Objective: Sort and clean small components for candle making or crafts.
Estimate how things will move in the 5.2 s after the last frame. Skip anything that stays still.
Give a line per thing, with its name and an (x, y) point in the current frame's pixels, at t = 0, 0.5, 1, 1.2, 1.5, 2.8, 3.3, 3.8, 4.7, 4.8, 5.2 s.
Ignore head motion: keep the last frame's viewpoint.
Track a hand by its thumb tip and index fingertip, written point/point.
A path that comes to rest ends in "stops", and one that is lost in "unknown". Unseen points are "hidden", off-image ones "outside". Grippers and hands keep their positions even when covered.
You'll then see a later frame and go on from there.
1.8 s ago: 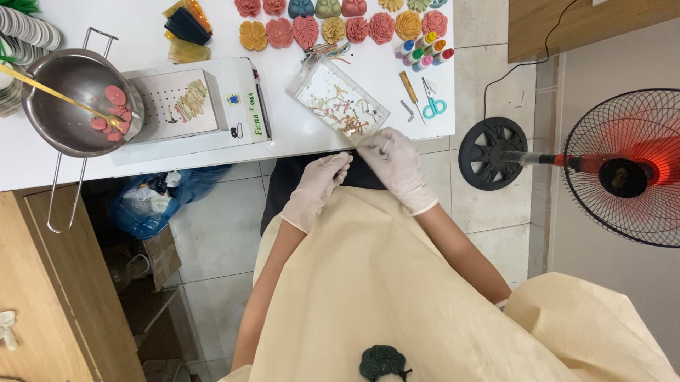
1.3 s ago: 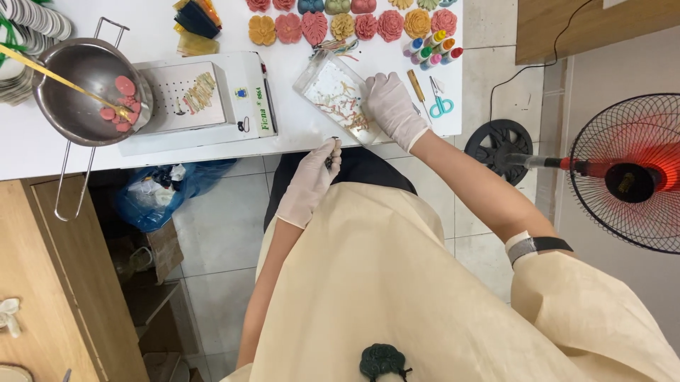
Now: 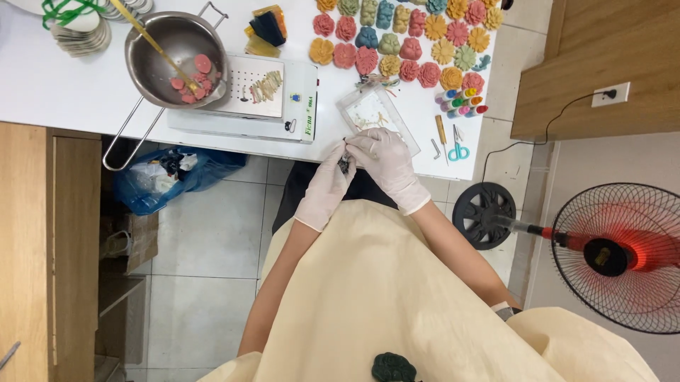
bunch of small metal wick tabs: (344, 164) (321, 164) (315, 165) (316, 164) (317, 163) (331, 172) (330, 170) (340, 147) (338, 153) stops
large white tissue sheet: hidden hidden hidden hidden hidden hidden hidden hidden (355, 142) (355, 141) (395, 138)
left hand: (340, 146)/(340, 142) (304, 143)/(317, 144) (302, 144)/(316, 146) (302, 143)/(317, 146) (306, 144)/(317, 145) (329, 157)/(339, 162) (329, 154)/(339, 158) (339, 129)/(352, 134) (349, 137)/(351, 130) (349, 138)/(351, 130) (338, 139)/(341, 134)
right hand: (350, 149)/(351, 141) (242, 78)/(245, 79) (226, 84)/(237, 77) (227, 81)/(238, 73) (237, 64)/(244, 61) unknown

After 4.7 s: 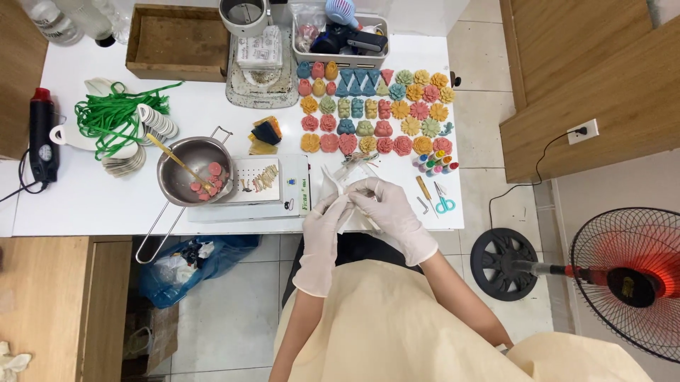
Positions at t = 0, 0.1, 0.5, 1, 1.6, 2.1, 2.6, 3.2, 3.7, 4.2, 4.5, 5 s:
bunch of small metal wick tabs: (333, 215) (333, 216) (332, 219) (340, 215) (330, 199) (321, 186) (323, 191) (329, 184) hidden hidden hidden hidden
large white tissue sheet: (345, 204) (346, 203) (377, 195) (387, 197) (430, 222) (402, 136) (364, 67) (379, 130) (382, 198) (382, 207) (375, 189) (357, 189)
small white tissue piece: hidden hidden hidden hidden (355, 187) (363, 94) (368, 26) stops
left hand: (340, 201)/(342, 194) (340, 201)/(341, 194) (331, 203)/(333, 199) (334, 198)/(342, 194) (337, 181)/(348, 169) (312, 168)/(326, 175) (315, 177)/(328, 179) (315, 166)/(338, 167) (329, 178)/(347, 175) (353, 202)/(360, 198) (352, 192)/(356, 184) (346, 187)/(348, 179)
right hand: (354, 198)/(351, 193) (356, 195)/(352, 191) (410, 137)/(410, 131) (420, 130)/(416, 120) (394, 183)/(382, 150) (394, 102)/(386, 96) (386, 19)/(389, 30) (399, 103)/(390, 99) (398, 166)/(385, 160) (406, 177)/(398, 170) (408, 172)/(388, 167) (387, 182)/(364, 177)

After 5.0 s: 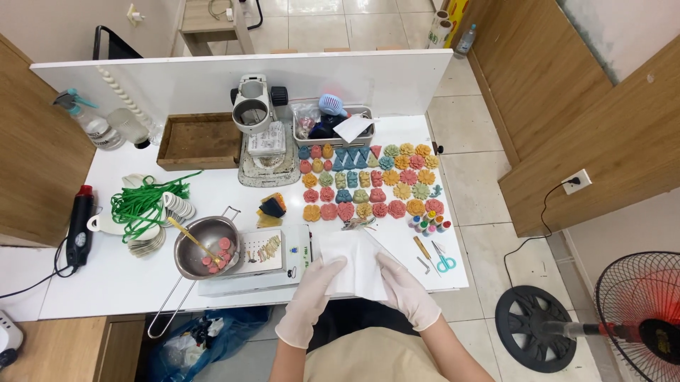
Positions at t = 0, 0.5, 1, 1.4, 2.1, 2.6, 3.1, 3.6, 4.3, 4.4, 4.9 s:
bunch of small metal wick tabs: hidden hidden (300, 258) (325, 231) (341, 197) (361, 203) (363, 206) (362, 209) (357, 219) (356, 219) (344, 220)
large white tissue sheet: (354, 264) (360, 262) (365, 253) (360, 237) (365, 208) (366, 206) (367, 203) (363, 206) (359, 218) (359, 217) (337, 218)
left hand: (341, 262)/(345, 255) (337, 266)/(343, 257) (293, 244)/(307, 242) (305, 216)/(328, 211) (326, 181)/(350, 176) (342, 181)/(367, 181) (336, 182)/(368, 180) (313, 197)/(343, 190) (339, 196)/(359, 182) (340, 195)/(359, 180) (321, 224)/(326, 210)
right hand: (381, 256)/(360, 253) (392, 267)/(372, 261) (391, 249)/(372, 250) (380, 231)/(358, 220) (375, 211)/(359, 195) (377, 211)/(365, 195) (381, 209)/(367, 194) (382, 211)/(363, 198) (375, 220)/(359, 204) (374, 220)/(359, 205) (367, 220)/(351, 208)

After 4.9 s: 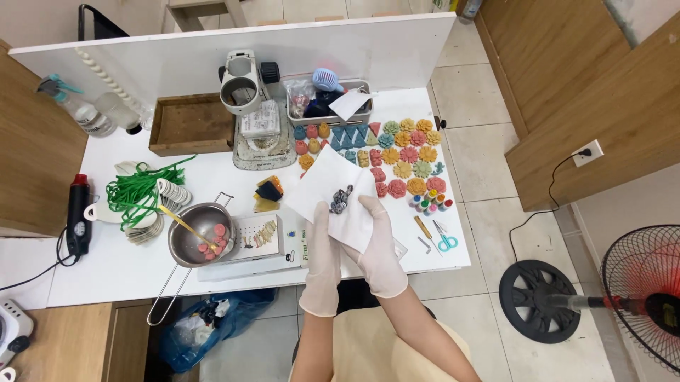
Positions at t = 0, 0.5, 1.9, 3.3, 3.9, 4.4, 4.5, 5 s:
large white tissue sheet: (333, 197) (329, 202) (333, 197) (324, 209) (314, 209) (332, 229) stops
left hand: (316, 205)/(321, 190) (294, 208)/(311, 192) (328, 214)/(324, 195) (321, 221)/(321, 206) (319, 216)/(319, 200) (333, 229)/(337, 217) stops
right hand: (363, 198)/(347, 187) (358, 199)/(342, 192) (365, 196)/(366, 187) (349, 211)/(345, 191) (328, 232)/(337, 188) (348, 217)/(336, 200) (347, 221)/(340, 206) (350, 221)/(351, 203)

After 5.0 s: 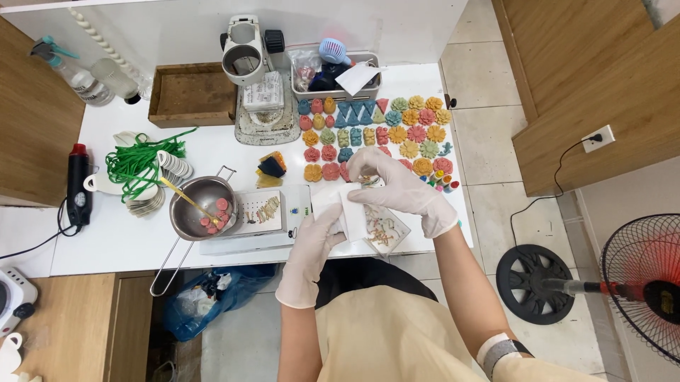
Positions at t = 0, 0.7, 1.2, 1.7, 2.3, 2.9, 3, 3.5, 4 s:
large white tissue sheet: (340, 209) (337, 179) (340, 179) (347, 192) (346, 191) (350, 193) (348, 192) (335, 200) (334, 232)
left hand: (335, 209)/(342, 200) (323, 199)/(329, 183) (329, 195)/(324, 181) (326, 198)/(328, 182) (337, 200)/(321, 174) (344, 201)/(338, 188) (342, 200)/(335, 187) (329, 201)/(329, 189) (323, 246)/(319, 233)
right hand: (353, 202)/(355, 183) (351, 178)/(360, 175) (356, 180)/(366, 153) (352, 185)/(346, 173) (380, 165)/(367, 167) (346, 194)/(349, 185) (346, 195)/(349, 184) (337, 224)/(342, 197) (333, 234)/(334, 228)

